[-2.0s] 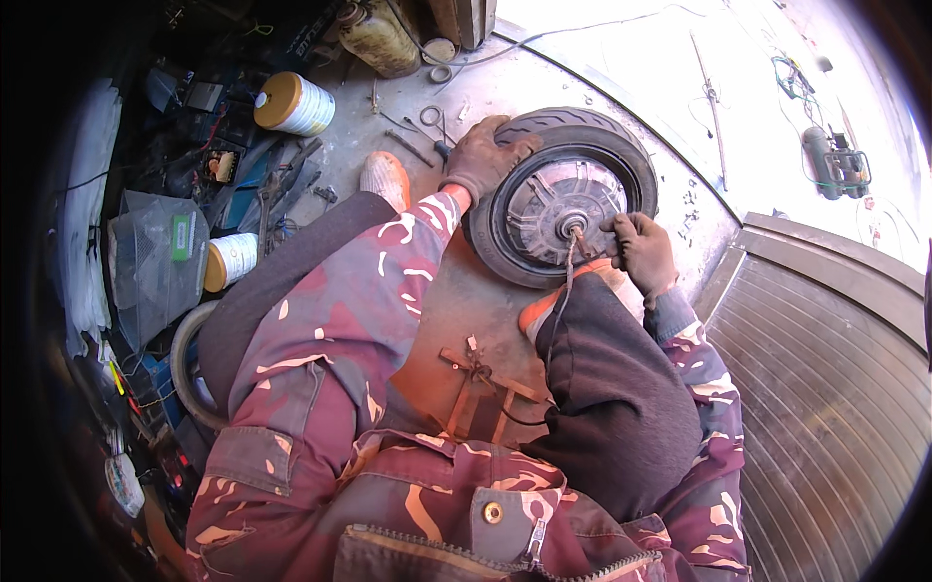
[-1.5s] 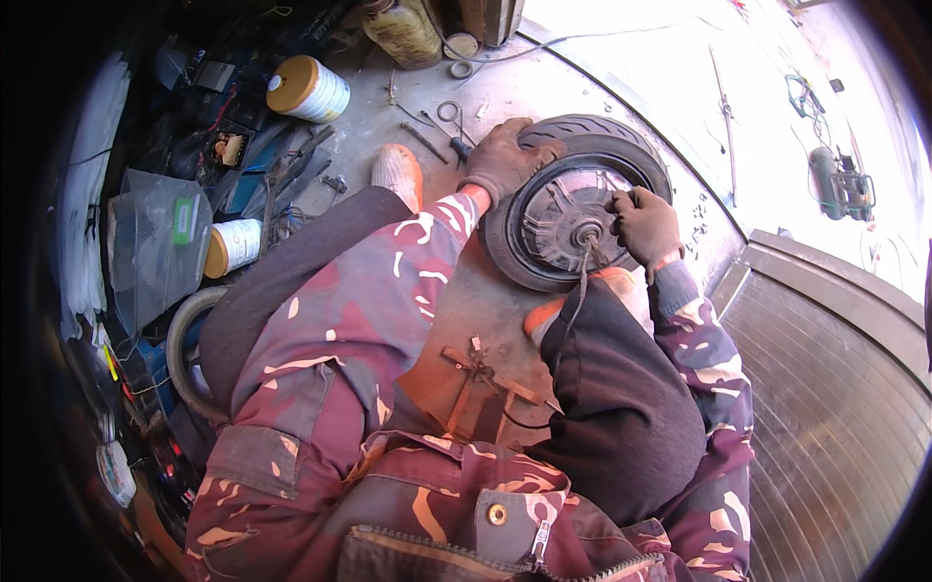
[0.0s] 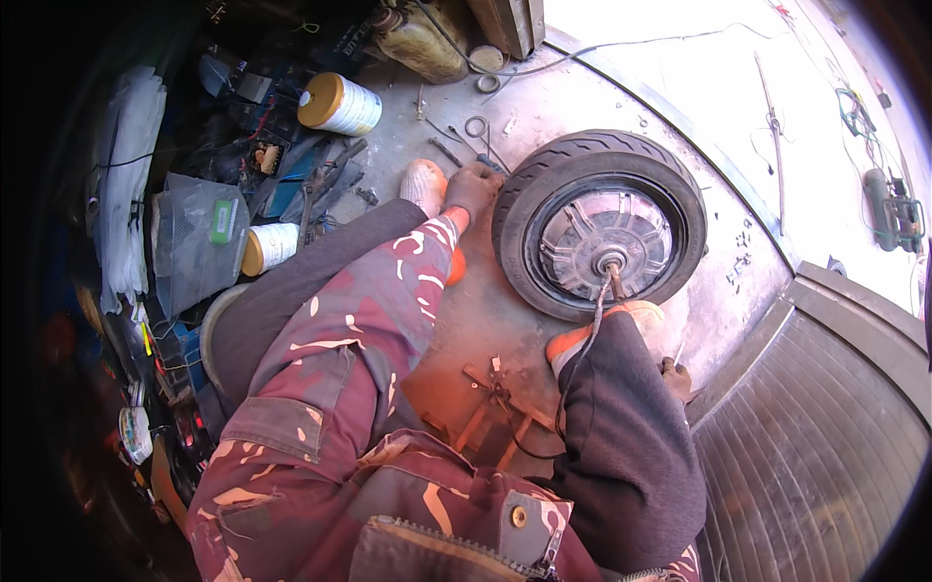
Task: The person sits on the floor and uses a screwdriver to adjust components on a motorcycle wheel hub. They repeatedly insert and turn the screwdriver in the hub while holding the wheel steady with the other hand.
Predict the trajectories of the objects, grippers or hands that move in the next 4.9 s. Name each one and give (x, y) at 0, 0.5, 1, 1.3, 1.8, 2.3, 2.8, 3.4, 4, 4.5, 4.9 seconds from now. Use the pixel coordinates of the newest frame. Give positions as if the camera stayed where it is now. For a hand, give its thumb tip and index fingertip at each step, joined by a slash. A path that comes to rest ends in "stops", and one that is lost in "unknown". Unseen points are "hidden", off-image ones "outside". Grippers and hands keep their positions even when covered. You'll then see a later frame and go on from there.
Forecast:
black-handled screwdriver: (705, 250) (705, 250) (705, 250) (705, 250) (705, 250) (705, 250) (705, 250) (705, 250) (700, 256) (750, 290) (697, 258)
left hand: (496, 175)/(491, 176) (473, 181)/(479, 172) (469, 166)/(462, 166) (408, 94)/(401, 75) (364, 316)/(367, 305) (385, 334)/(389, 333) (352, 309)/(360, 307) (171, 192)/(193, 154) (426, 283)/(445, 229) (435, 341)/(468, 271) (436, 357)/(474, 288)
right hand: (670, 358)/(665, 364) (662, 371)/(666, 368) (639, 385)/(635, 384) (635, 363)/(629, 364) (632, 377)/(627, 379) (632, 402)/(631, 403) (642, 397)/(641, 396) (670, 328)/(666, 328) (685, 250)/(700, 257) (745, 283)/(748, 270) (668, 250)/(690, 224)

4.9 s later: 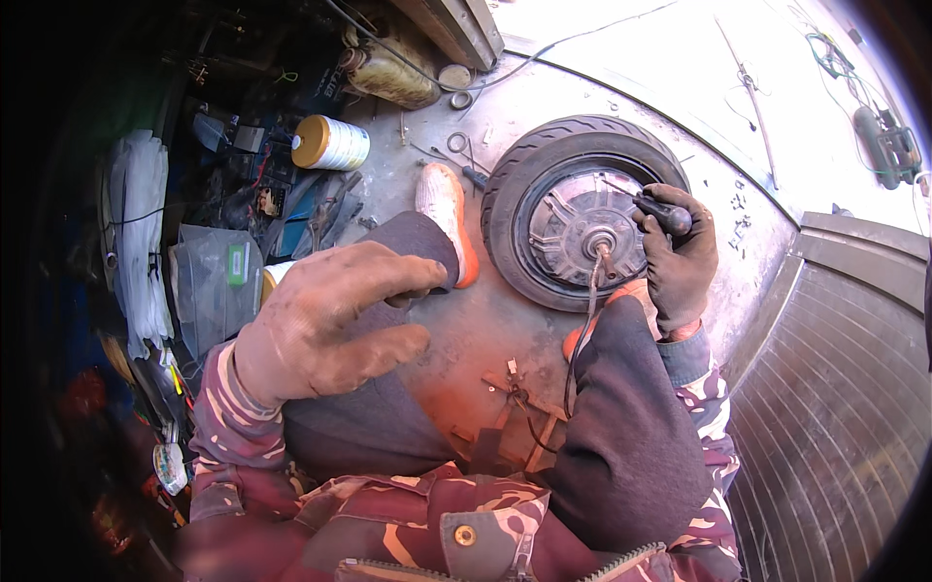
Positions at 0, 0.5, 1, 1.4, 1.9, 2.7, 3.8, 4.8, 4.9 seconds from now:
black-handled screwdriver: (651, 207) (649, 197) (618, 205) (615, 209) (592, 203) (596, 197) (608, 205) (691, 237) (689, 237)
left hand: (416, 344)/(437, 273) (404, 359)/(420, 284) (408, 353)/(424, 286) (509, 208)/(498, 168) (558, 159)/(525, 132) (560, 161)/(525, 132) (557, 159)/(524, 129) (550, 156)/(518, 131) (549, 156)/(518, 131)
right hand: (649, 219)/(664, 188) (633, 218)/(642, 189) (604, 221)/(606, 188) (599, 216)/(609, 188) (596, 215)/(602, 187) (605, 208)/(609, 184) (607, 214)/(616, 187) (691, 238)/(696, 223) (686, 236)/(692, 221)

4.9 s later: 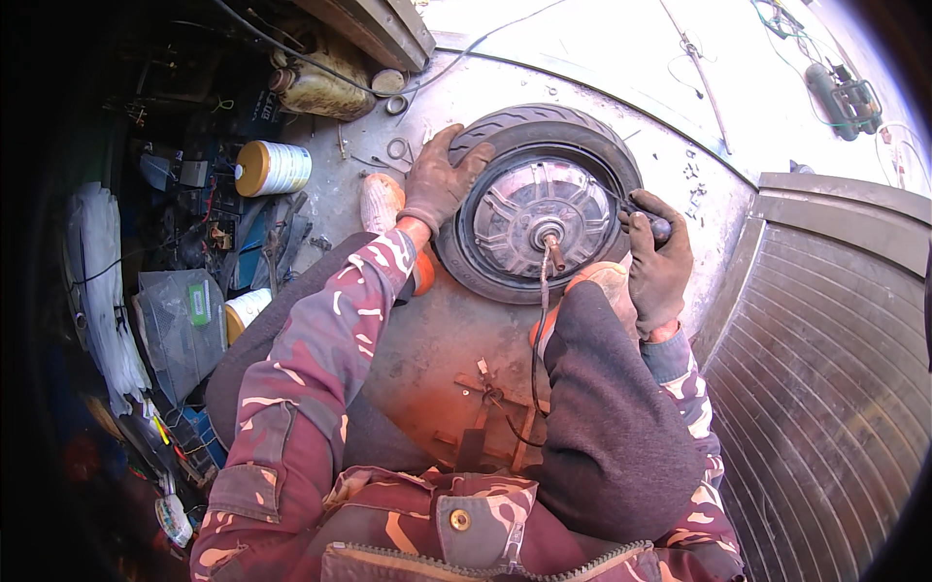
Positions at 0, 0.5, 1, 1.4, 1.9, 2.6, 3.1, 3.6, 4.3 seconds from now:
motorcycle wheel with hub motor: (539, 204) (539, 204) (536, 205) (533, 205) (499, 206) (483, 212) (510, 209) (523, 205) (521, 205)
black-handled screwdriver: (639, 217) (689, 222) (672, 279) (674, 277) (692, 283) (685, 271) stops
left hand: (488, 151)/(454, 129) (484, 151)/(453, 129) (465, 152)/(441, 129) (451, 152)/(432, 131) (401, 163)/(395, 153) (385, 175)/(384, 169) (412, 171)/(404, 165) (423, 172)/(416, 172) (417, 218)/(413, 215)
right hand: (638, 215)/(643, 199) (708, 234)/(699, 219) (694, 296)/(670, 283) (681, 294)/(649, 296) (656, 248)/(646, 254) (685, 266)/(681, 268) (633, 310)/(638, 313) (633, 320)/(641, 320) (631, 323)/(639, 322)

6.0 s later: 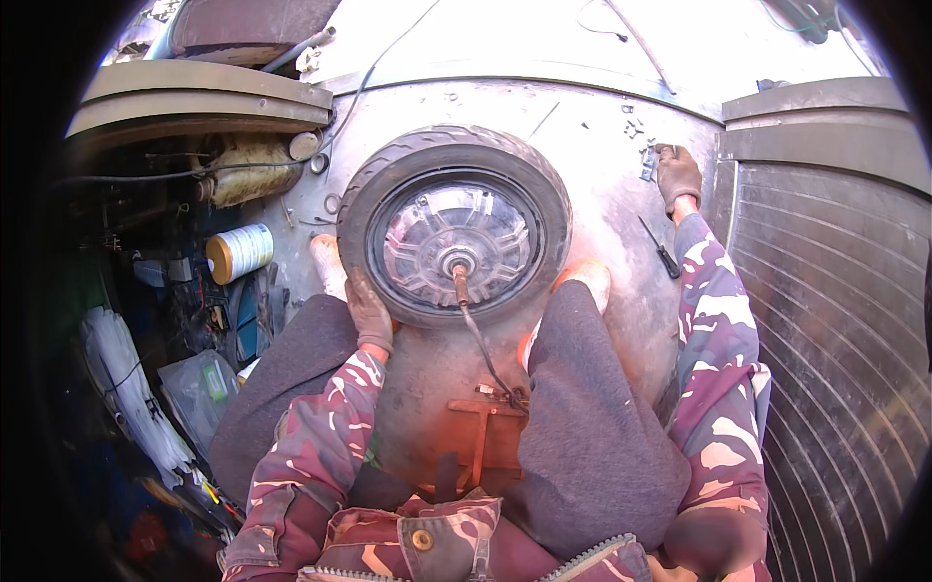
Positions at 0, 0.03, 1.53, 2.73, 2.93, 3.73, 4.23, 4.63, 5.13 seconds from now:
motorcycle wheel with hub motor: (454, 226) (455, 226) (461, 222) outside stops
L-shaped hex key: hidden hidden hidden (297, 532) (291, 539) (303, 534) (311, 531) (298, 508) (341, 509)
small metal screw: hidden hidden (652, 164) (297, 471) (263, 452) hidden hidden (252, 412) (312, 390)
left hand: (360, 277)/(358, 268) (360, 278)/(358, 269) (366, 264)/(367, 260) (264, 483)/(284, 471) (239, 466)/(263, 435) (299, 472)/(333, 460) (308, 477)/(335, 452) (255, 437)/(272, 411) (287, 234)/(303, 220)
right hand: (663, 147)/(662, 148) (663, 147)/(665, 148) (655, 171)/(649, 166) (365, 507)/(320, 442) (361, 517)/(297, 431) (364, 494)/(261, 428) (347, 496)/(277, 386) (366, 482)/(365, 450) (420, 475)/(421, 442)

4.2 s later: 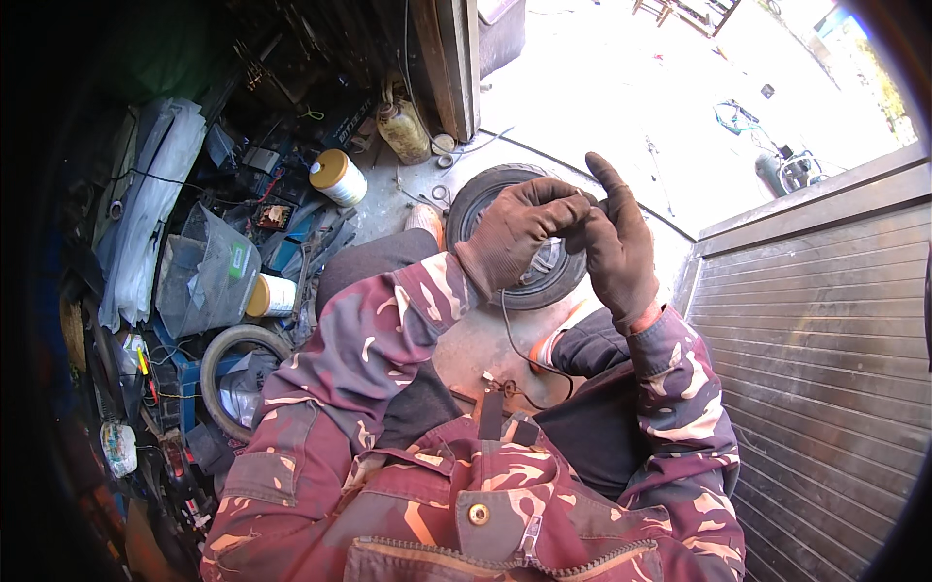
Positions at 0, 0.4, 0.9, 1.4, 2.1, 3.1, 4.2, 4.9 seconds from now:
motorcycle wheel with hub motor: (520, 243) (520, 243) (520, 243) (514, 225) (526, 218) (507, 196) stops
L-shaped hex key: (594, 204) (575, 204) (600, 212) (611, 229) (606, 238) (566, 210) stops
small metal screw: hidden (558, 171) (586, 183) (597, 205) (592, 217) (551, 205) stops
left hand: (574, 204)/(589, 203) (555, 178)/(570, 176) (468, 169)/(469, 172) (458, 212)/(453, 216) (511, 203)/(483, 196) (531, 197)/(501, 194) stops
right hand: (594, 215)/(594, 166) (593, 223)/(568, 233) (614, 230)/(592, 244) (623, 242)/(605, 260) (617, 248)/(607, 263) (574, 215)/(584, 223) (569, 216)/(581, 216) (567, 209)/(578, 210)

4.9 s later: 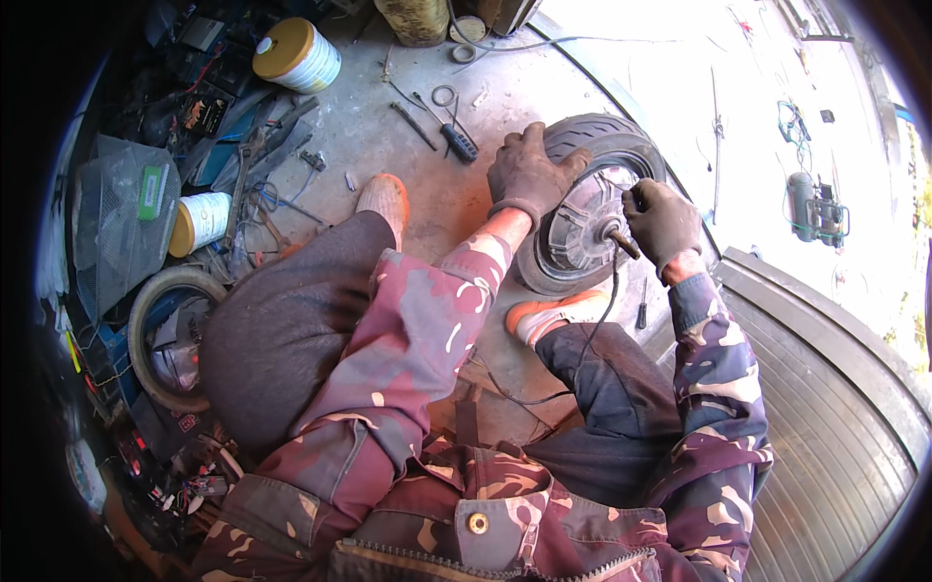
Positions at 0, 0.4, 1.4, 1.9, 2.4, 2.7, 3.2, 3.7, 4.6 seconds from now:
right hand: (627, 195)/(638, 200) (622, 204)/(633, 207) (622, 195)/(624, 214) (626, 201)/(626, 220) (622, 200)/(626, 217) (623, 200)/(630, 211) (616, 216)/(629, 212) (624, 218)/(637, 206) (619, 193)/(609, 202)

